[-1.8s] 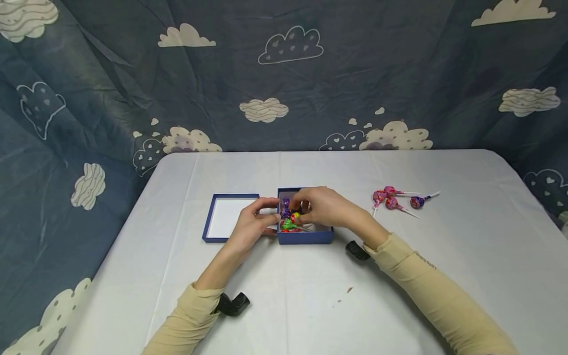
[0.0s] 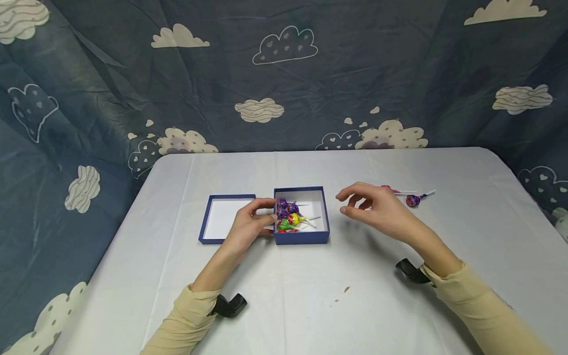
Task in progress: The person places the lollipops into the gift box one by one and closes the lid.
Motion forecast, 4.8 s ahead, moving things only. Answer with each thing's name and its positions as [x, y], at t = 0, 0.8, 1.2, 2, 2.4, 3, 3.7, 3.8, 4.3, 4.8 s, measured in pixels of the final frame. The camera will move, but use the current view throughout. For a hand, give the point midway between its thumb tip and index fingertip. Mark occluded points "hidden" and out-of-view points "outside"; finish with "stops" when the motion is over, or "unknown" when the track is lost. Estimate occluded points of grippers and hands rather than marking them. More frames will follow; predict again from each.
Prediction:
purple lollipop: [413, 200] [413, 200] [413, 200] [413, 200] [413, 201] [410, 200] [409, 199] [408, 199] [403, 199] [394, 198]
right hand: [347, 205] [389, 202] [410, 198] [423, 197] [420, 200] [414, 201] [412, 201] [411, 200] [407, 199] [396, 198]

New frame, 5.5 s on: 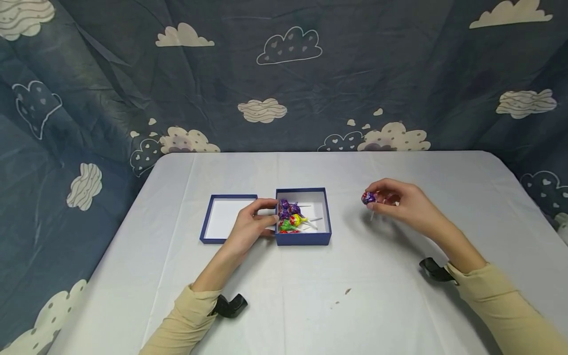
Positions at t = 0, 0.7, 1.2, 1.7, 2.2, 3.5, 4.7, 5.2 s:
purple lollipop: [368, 198] [341, 199] [320, 197] [293, 201] [290, 220] [294, 229] stops
right hand: [374, 200] [347, 201] [325, 199] [300, 203] [297, 222] [302, 230] [305, 213] [329, 201]

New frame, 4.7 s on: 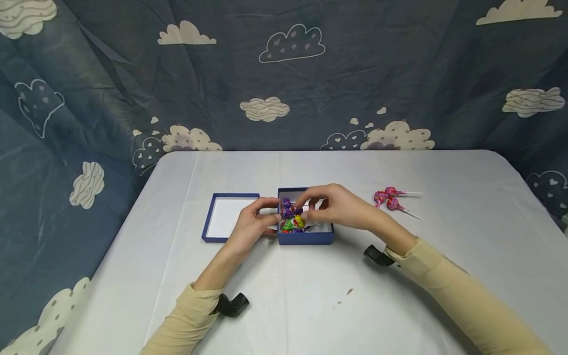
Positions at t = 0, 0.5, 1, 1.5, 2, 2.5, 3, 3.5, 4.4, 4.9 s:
pink lollipop: [392, 204] [392, 204] [392, 204] [392, 204] [392, 204] [392, 204] [392, 202] [392, 202] [382, 199] [368, 199]
right hand: [307, 212] [332, 200] [363, 198] [389, 199] [399, 199] [398, 203] [398, 203] [397, 203] [384, 200] [374, 200]

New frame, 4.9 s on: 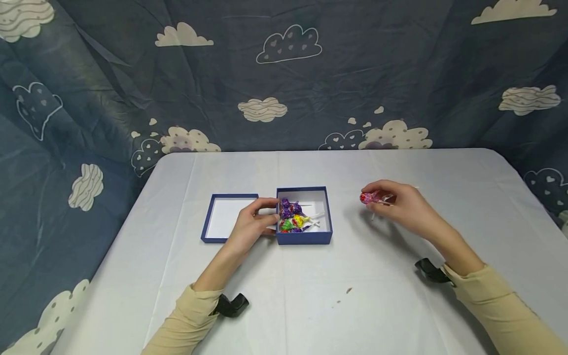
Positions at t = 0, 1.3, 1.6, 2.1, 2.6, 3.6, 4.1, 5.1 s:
pink lollipop: [366, 198] [324, 202] [314, 202] [298, 198] [288, 201] [285, 207] [285, 215] [286, 215]
right hand: [372, 200] [330, 204] [320, 203] [305, 200] [295, 203] [292, 209] [293, 216] [297, 209]

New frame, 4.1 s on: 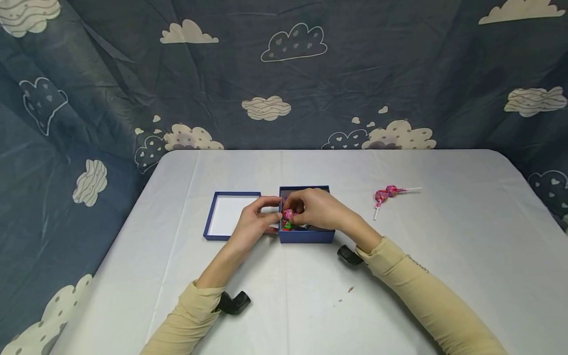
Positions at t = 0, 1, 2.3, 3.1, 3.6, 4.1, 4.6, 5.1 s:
right hand: [296, 215] [300, 208] [367, 195] [395, 187] stops

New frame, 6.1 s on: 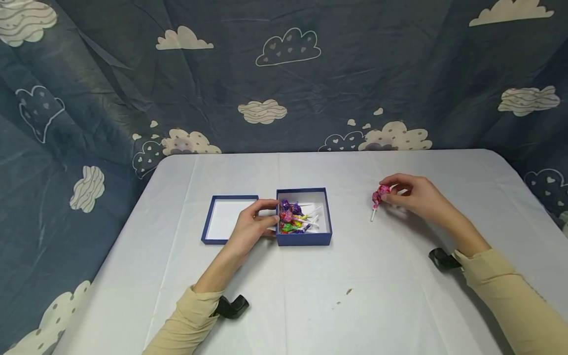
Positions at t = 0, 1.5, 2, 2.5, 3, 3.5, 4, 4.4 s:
pink lollipop: [384, 190] [342, 195] [322, 197] [303, 198] [291, 200] [286, 203] stops
right hand: [387, 191] [347, 196] [328, 198] [309, 198] [297, 201] [291, 203] stops

